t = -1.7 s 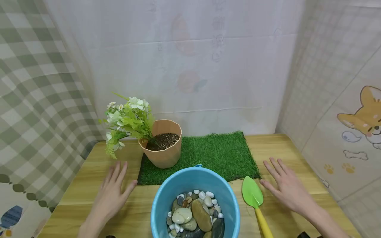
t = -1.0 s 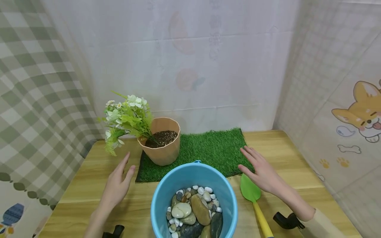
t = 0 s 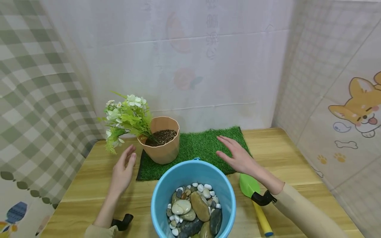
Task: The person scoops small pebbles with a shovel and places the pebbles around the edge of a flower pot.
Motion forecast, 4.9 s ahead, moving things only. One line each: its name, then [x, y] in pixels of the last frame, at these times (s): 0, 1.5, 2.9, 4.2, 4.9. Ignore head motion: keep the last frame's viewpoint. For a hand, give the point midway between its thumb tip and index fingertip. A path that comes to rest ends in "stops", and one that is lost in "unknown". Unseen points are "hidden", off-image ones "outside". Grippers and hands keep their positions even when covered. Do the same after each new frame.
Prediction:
peach flower pot with white flowers: [160, 139] [160, 139] [161, 140] [162, 139] [180, 135]
left hand: [129, 150] [129, 136] [134, 136] [138, 136] [157, 131]
right hand: [215, 146] [184, 128] [169, 123] [170, 126] [189, 122]

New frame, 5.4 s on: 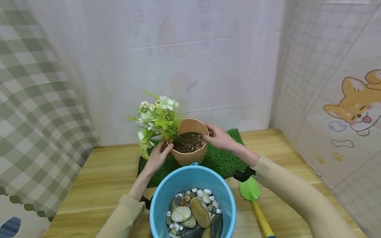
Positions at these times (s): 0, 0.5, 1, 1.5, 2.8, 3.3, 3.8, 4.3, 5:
left hand: [167, 140] [167, 142] [166, 143] [165, 143] [154, 178] [156, 183] [156, 185] [161, 186] [161, 186]
right hand: [199, 131] [202, 133] [204, 132] [206, 133] [238, 172] [249, 191] [255, 206] [259, 210] [264, 214]

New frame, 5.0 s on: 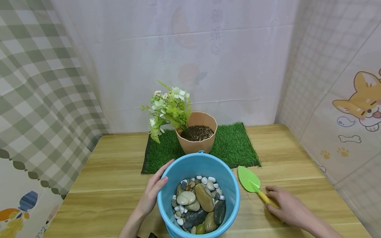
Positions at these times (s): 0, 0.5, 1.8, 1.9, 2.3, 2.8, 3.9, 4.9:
green shovel with yellow handle: [258, 192] [262, 188] [265, 165] [263, 164] [250, 162] [227, 169] [222, 179] [207, 191]
right hand: [264, 203] [270, 195] [271, 169] [270, 168] [257, 166] [232, 173] [229, 185] [210, 195]

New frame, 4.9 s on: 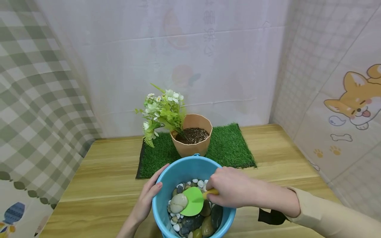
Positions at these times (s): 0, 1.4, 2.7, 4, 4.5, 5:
green shovel with yellow handle: [204, 196] [201, 195] [201, 193] [212, 181] [219, 163] [220, 145]
pale oval pebble: [179, 203] [178, 202] [178, 200] [181, 184] [188, 163] [194, 142]
right hand: [207, 199] [204, 202] [200, 197] [214, 183] [222, 166] [223, 147]

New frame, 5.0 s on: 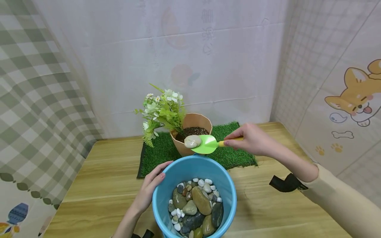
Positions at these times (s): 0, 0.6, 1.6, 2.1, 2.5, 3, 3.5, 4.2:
green shovel with yellow handle: [219, 144] [219, 127] [212, 121] [207, 120] [205, 121] [206, 121] [209, 119] [216, 118]
pale oval pebble: [193, 141] [197, 124] [194, 121] [191, 122] [189, 124] [189, 132] stops
right hand: [222, 145] [220, 128] [212, 122] [207, 122] [206, 124] [208, 123] [210, 122] [217, 122]

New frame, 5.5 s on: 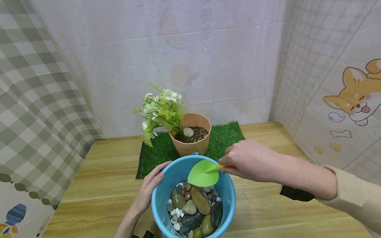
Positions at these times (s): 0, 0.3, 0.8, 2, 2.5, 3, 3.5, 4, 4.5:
green shovel with yellow handle: [217, 167] [218, 173] [220, 174] [217, 191] [205, 202] [206, 201] [205, 203] [202, 198] [200, 190]
large oblong brown pebble: [201, 200] [201, 200] [201, 200] [195, 217] [187, 228] [186, 228] [185, 227] [177, 217] [173, 206]
right hand: [224, 175] [223, 180] [230, 178] [222, 196] [210, 204] [207, 208] [209, 210] [201, 204] [200, 191]

